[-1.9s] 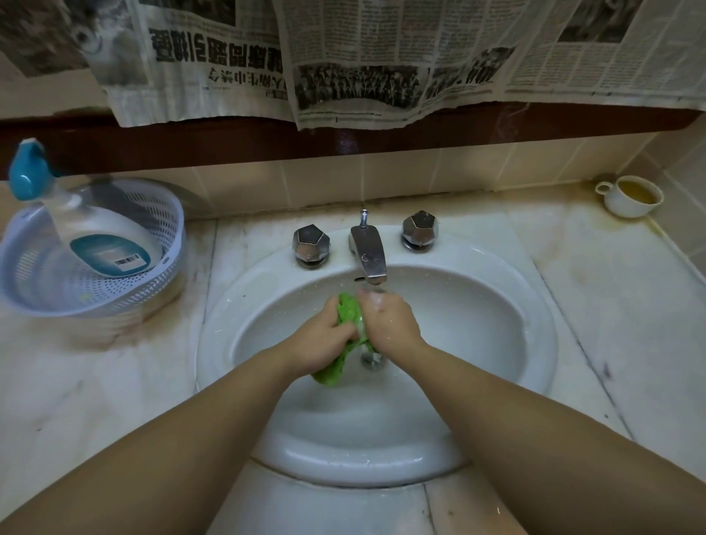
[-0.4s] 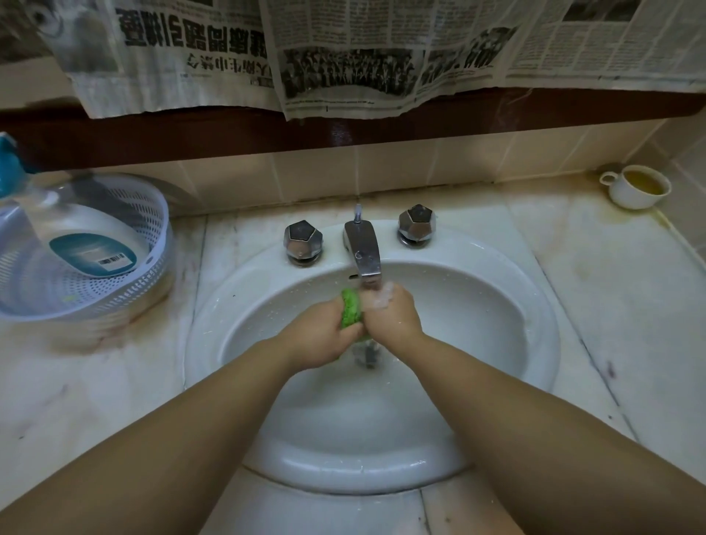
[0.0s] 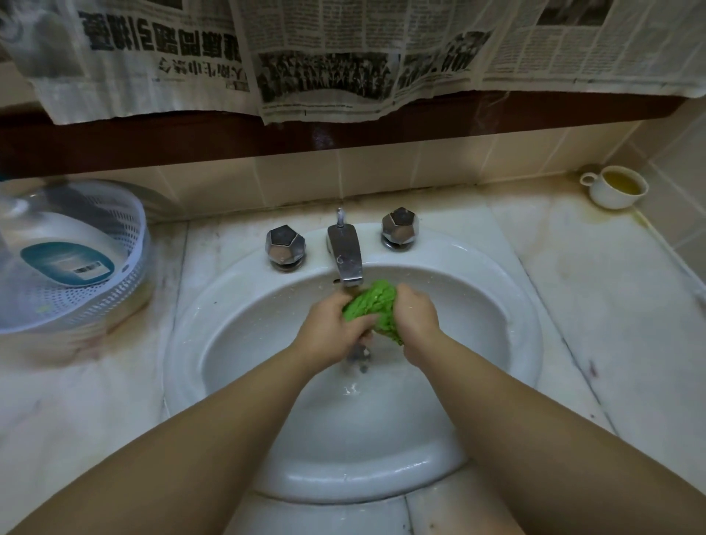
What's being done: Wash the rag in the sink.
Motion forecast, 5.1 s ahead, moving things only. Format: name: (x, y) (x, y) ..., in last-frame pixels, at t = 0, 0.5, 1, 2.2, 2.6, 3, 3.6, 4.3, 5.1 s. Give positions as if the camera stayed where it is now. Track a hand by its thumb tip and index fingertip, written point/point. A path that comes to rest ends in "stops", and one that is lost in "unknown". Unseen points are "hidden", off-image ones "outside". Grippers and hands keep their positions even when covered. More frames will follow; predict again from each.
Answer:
green rag: (376, 309) (359, 333) (332, 340) (352, 302) (349, 320) (343, 332) (353, 341) (363, 331) (358, 347)
left hand: (375, 317)/(368, 302) (355, 319)/(350, 296) (326, 303)/(320, 324) (330, 286)/(346, 301) (337, 301)/(333, 323) (327, 310)/(325, 329) (333, 323)/(330, 337) (351, 347)/(336, 319) (388, 394)/(381, 352)
right hand: (400, 290)/(383, 303) (364, 291)/(361, 317) (331, 298)/(327, 306) (338, 296)/(344, 295) (352, 296)/(348, 301) (334, 307)/(329, 313) (386, 243)/(386, 216) (395, 261)/(410, 246) (385, 364)/(355, 301)

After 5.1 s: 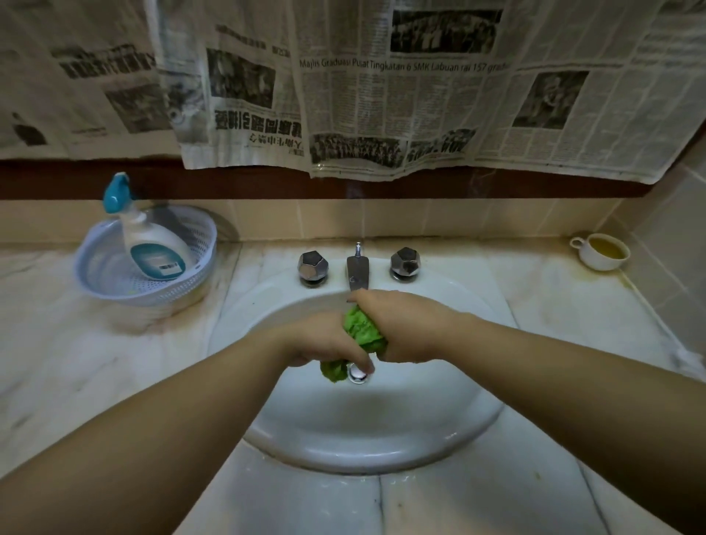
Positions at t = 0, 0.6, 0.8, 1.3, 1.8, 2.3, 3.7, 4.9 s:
green rag: (355, 339) (351, 362) (346, 374) (315, 342) (327, 342) (331, 346) (324, 322) outside
left hand: (372, 374)/(372, 347) (317, 346)/(316, 350) (307, 348)/(309, 351) (307, 368)/(308, 359) (303, 347)/(307, 346) (304, 363)/(308, 339) (324, 356)/(302, 316) outside
right hand: (374, 355)/(358, 306) (348, 361)/(350, 367) (335, 382)/(334, 379) (339, 364)/(327, 301) (352, 360)/(346, 364) (341, 364)/(353, 342) (330, 306)/(353, 305) outside

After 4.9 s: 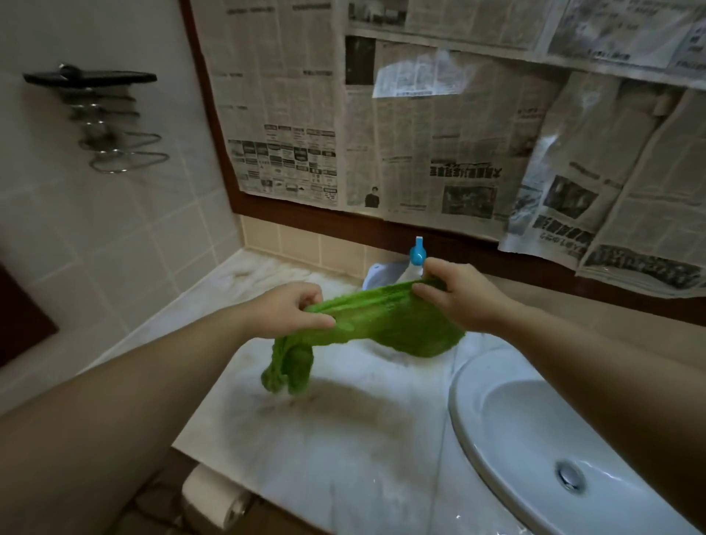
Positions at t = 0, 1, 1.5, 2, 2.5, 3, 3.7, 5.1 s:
green rag: (366, 321) (322, 392) (317, 423) (306, 416) (270, 433) (367, 402) (369, 411) (372, 434)
left hand: (335, 323)/(309, 316) (233, 432)/(237, 415) (284, 442)/(276, 387) (238, 425)/(211, 408) (209, 452)/(199, 465) (350, 411)/(341, 414) (344, 388)/(331, 362) (380, 402)/(356, 409)
right hand: (414, 287)/(427, 293) (411, 416)/(416, 405) (349, 428)/(360, 383) (293, 398)/(305, 365) (226, 383)/(232, 379) (371, 358)/(362, 356) (387, 381)/(387, 358) (367, 482)/(390, 387)

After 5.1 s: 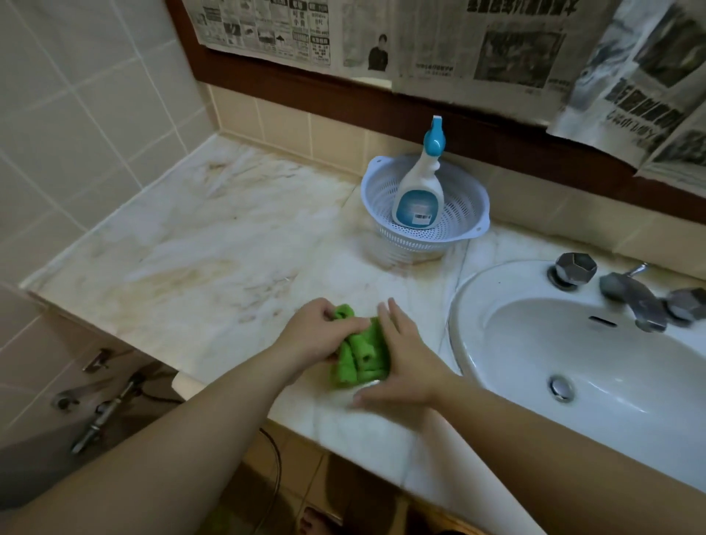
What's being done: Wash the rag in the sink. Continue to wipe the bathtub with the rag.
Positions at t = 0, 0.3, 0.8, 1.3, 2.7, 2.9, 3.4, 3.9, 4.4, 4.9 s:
green rag: (360, 351) (381, 350) (364, 405) outside outside outside outside outside outside outside
left hand: (371, 320)/(343, 324) (369, 337)/(367, 322) (367, 404)/(352, 386) outside unknown
right hand: (351, 398)/(383, 301) (400, 403)/(416, 321) (360, 467)/(332, 370) outside outside outside outside outside outside outside

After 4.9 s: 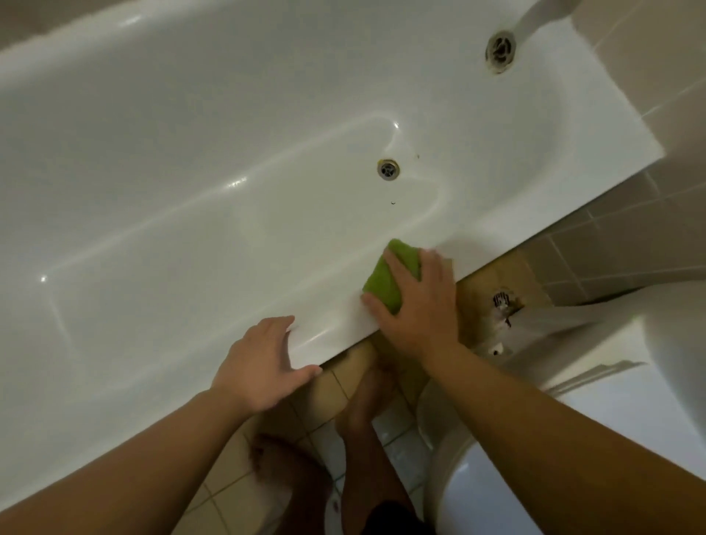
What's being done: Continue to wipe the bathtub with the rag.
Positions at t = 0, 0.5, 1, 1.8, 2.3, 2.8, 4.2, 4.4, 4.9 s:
green rag: (392, 276) (377, 289) (299, 340) (166, 414) outside outside outside outside outside
left hand: (323, 363)/(293, 310) (214, 422)/(185, 379) (127, 468)/(102, 426) outside outside outside outside outside outside
right hand: (366, 290)/(390, 250) (354, 300)/(376, 265) (289, 367)/(290, 316) (155, 448)/(160, 387) outside outside outside outside outside

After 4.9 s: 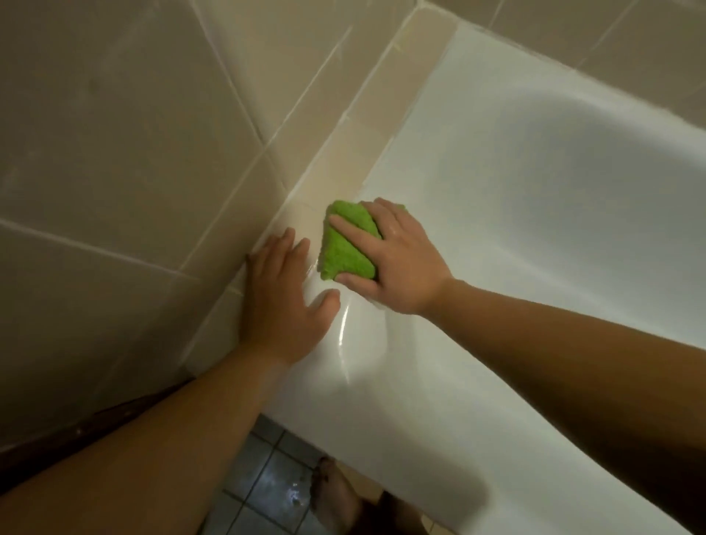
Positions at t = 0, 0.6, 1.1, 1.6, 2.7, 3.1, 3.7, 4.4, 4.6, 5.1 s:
green rag: (350, 239) (407, 137) (441, 53) (496, 58) (664, 126) (691, 147) outside outside outside outside
left hand: (334, 292)/(304, 243) (394, 222)/(363, 165) (424, 180)/(402, 123) (459, 119)/(454, 73) (514, 112)/(535, 77) (553, 130)/(596, 97) (597, 164)/(654, 135) (672, 204)/outside (687, 213)/outside outside
right hand: (340, 271)/(339, 214) (398, 164)/(402, 109) (427, 71)/(458, 26) (479, 66)/(512, 44) (636, 124)/(701, 129) (668, 148)/outside outside outside outside outside

